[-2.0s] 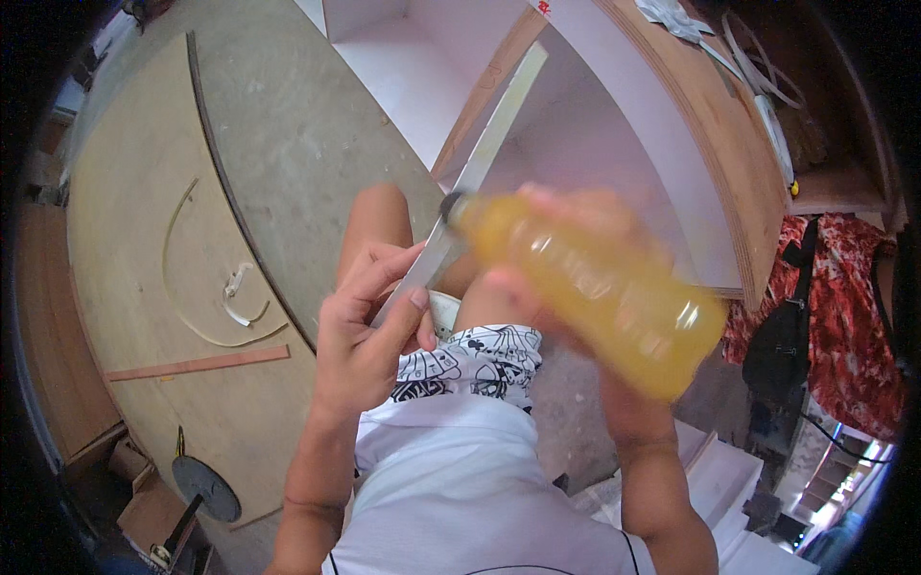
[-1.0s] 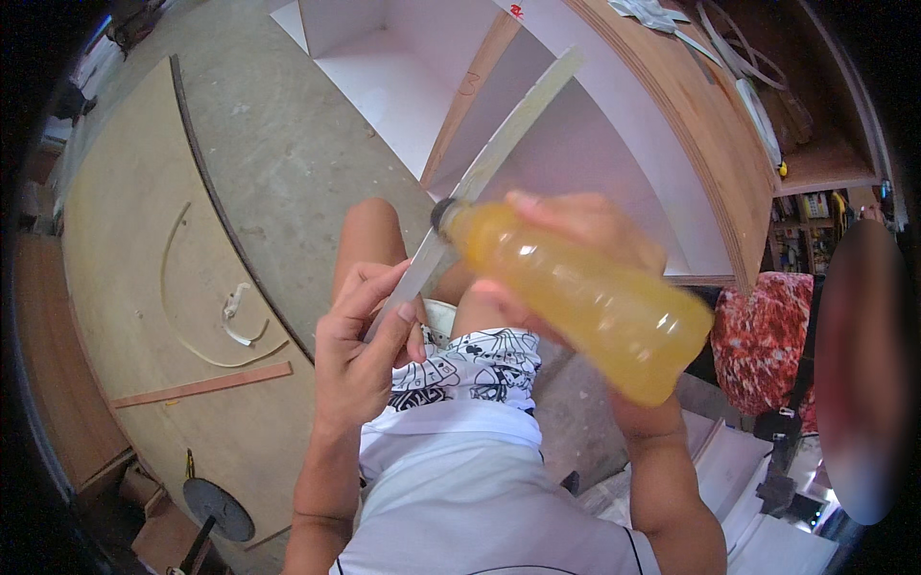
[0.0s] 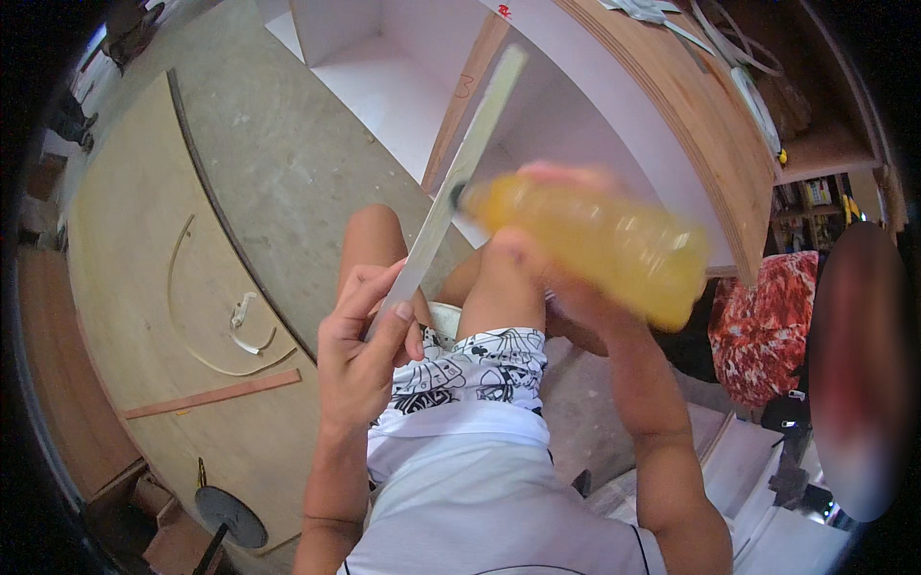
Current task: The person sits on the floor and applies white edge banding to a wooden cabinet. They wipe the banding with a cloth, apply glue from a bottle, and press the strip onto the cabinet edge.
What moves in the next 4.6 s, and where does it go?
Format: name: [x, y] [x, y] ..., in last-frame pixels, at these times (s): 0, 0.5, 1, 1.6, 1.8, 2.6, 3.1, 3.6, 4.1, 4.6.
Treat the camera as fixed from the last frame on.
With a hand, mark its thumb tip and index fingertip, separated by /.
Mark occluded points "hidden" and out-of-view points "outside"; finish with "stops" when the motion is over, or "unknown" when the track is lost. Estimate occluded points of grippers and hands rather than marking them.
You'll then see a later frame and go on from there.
plastic bottle of yellow glue: [590, 241] [645, 217] [545, 303] [579, 275] [565, 328] [822, 236] [779, 220] [784, 221] [794, 215] [767, 217]
white edge banding strip: [449, 196] [450, 192] [428, 195] [440, 189] [430, 193] [667, 173] [664, 168] [665, 175] [664, 178] [660, 157]
left hand: [405, 305]/[412, 265] [402, 310]/[402, 268] [390, 319]/[389, 271] [394, 316]/[392, 268] [385, 313]/[381, 267] [606, 246]/[603, 207] [604, 250]/[605, 213] [599, 257]/[603, 221] [605, 257]/[609, 219] [582, 260]/[568, 191]
right hand: [476, 266]/[508, 202] [541, 222]/[594, 142] [458, 268]/[490, 201] [460, 286]/[495, 221] [466, 344]/[490, 265] [778, 214]/[779, 213] [698, 212]/[726, 189] [701, 216]/[735, 186] [730, 195]/[747, 187] [689, 210]/[714, 188]

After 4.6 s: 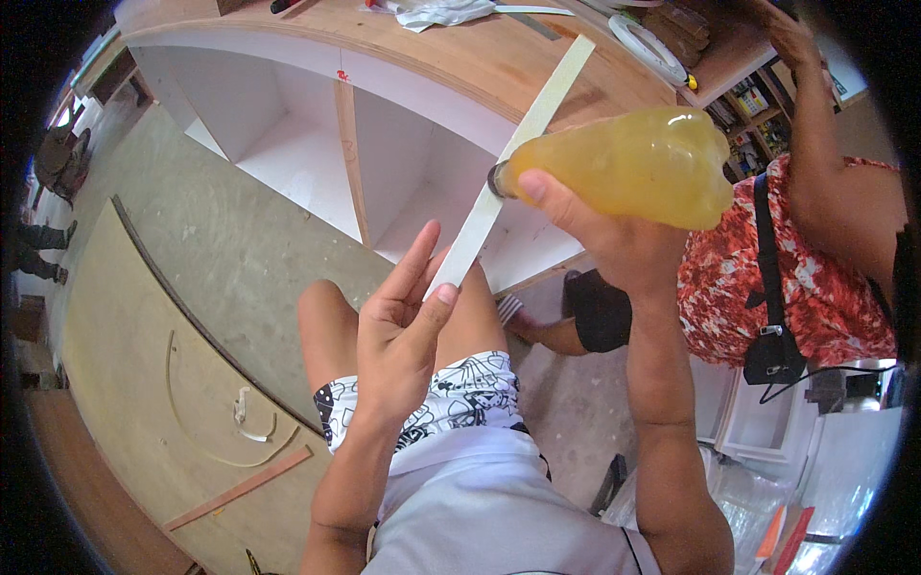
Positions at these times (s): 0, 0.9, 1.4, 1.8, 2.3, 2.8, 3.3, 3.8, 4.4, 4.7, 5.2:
plastic bottle of yellow glue: [616, 167] [598, 275] [576, 340] [556, 355] [576, 331] [589, 312] [587, 309] [588, 317] [597, 307] [579, 303] [636, 298]
white edge banding strip: [501, 161] [510, 167] [459, 151] [508, 173] [509, 196] [512, 197] [516, 192] [506, 189] [501, 191] [513, 192] [500, 212]
left hand: [451, 281]/[434, 226] [441, 273]/[436, 242] [445, 287]/[421, 244] [432, 296]/[417, 267] [426, 301]/[419, 275] [426, 303]/[422, 279] [420, 308]/[413, 282] [413, 308]/[406, 283] [413, 311]/[405, 282] [418, 311]/[411, 284] [405, 313]/[400, 288]
right hand: [528, 200]/[545, 168] [503, 273]/[518, 216] [488, 316]/[545, 260] [478, 328]/[541, 276] [480, 323]/[533, 267] [485, 335]/[515, 266] [489, 287]/[552, 223] [479, 312]/[536, 255] [483, 316]/[517, 262] [472, 305]/[508, 251] [527, 267]/[594, 217]

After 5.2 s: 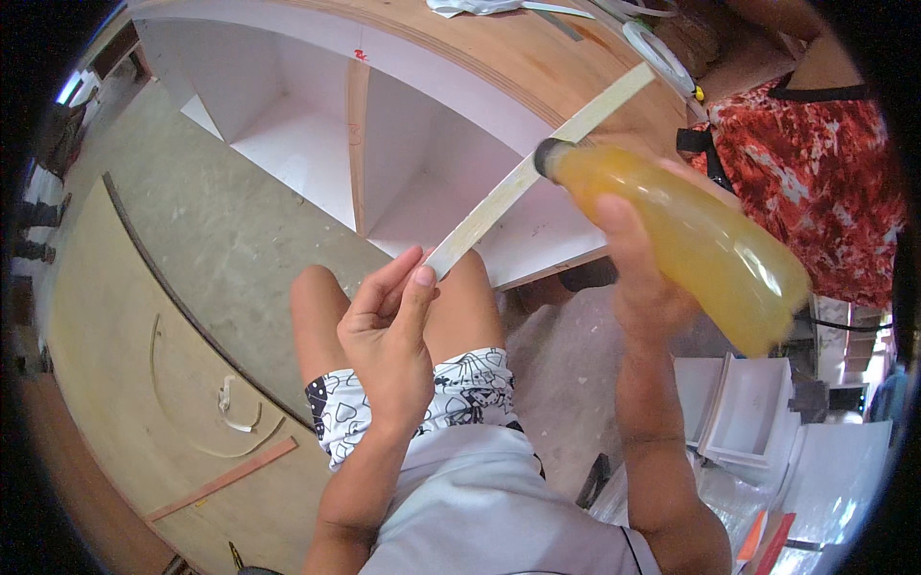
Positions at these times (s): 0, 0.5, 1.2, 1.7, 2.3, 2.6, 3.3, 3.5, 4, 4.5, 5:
plastic bottle of yellow glue: [676, 237] [620, 241] [608, 244] [671, 245] [632, 248] [672, 297] [472, 311] [403, 273] [392, 185] [374, 268] [388, 277]
white edge banding strip: [527, 171] [533, 153] [544, 158] [530, 164] [541, 162] [537, 165] [270, 357] [283, 329] [250, 305] [282, 358] [305, 313]
left hand: [424, 271]/[415, 249] [429, 268]/[421, 248] [432, 266]/[423, 247] [423, 260]/[415, 245] [431, 266]/[423, 251] [419, 274]/[412, 255] [224, 391]/[217, 381] [217, 314]/[209, 303] [305, 131]/[279, 139] [278, 273]/[274, 245] [316, 338]/[301, 315]
right hand: [569, 207]/[632, 162] [522, 233]/[560, 193] [513, 226]/[557, 184] [583, 203]/[660, 166] [541, 233]/[601, 193] [624, 287]/[681, 240] [462, 338]/[443, 264] [399, 314]/[348, 260] [367, 232]/[321, 172] [358, 255]/[338, 244] [375, 261]/[356, 253]

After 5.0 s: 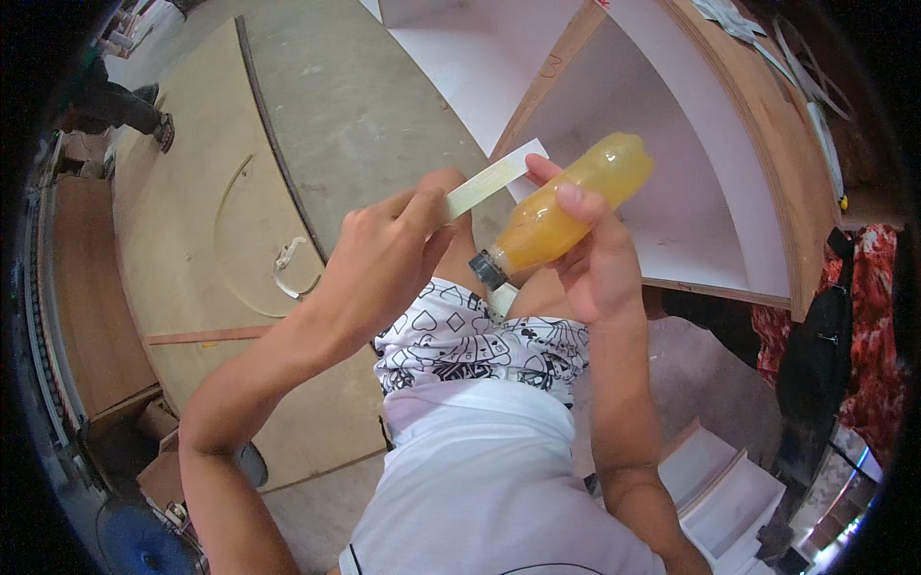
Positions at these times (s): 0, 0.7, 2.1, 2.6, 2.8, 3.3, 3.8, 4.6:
plastic bottle of yellow glue: [564, 208] [650, 277] [676, 299] [700, 261] [693, 267] [716, 301] [719, 279] [637, 233]
white edge banding strip: [453, 203] [467, 222] [487, 207] [508, 195] [510, 191] [522, 189] [528, 200] [366, 161]
left hand: [449, 233]/[444, 203] [431, 268]/[439, 218] [453, 257]/[457, 205] [467, 254]/[479, 193] [481, 239]/[483, 193] [493, 232]/[503, 192] [498, 245]/[511, 201] [380, 160]/[381, 152]
right hand: [570, 186]/[533, 169] [558, 251]/[644, 186] [605, 237]/[697, 190] [598, 217]/[670, 173] [620, 207]/[700, 170] [622, 227]/[711, 192] [657, 226]/[743, 199] [617, 224]/[643, 216]

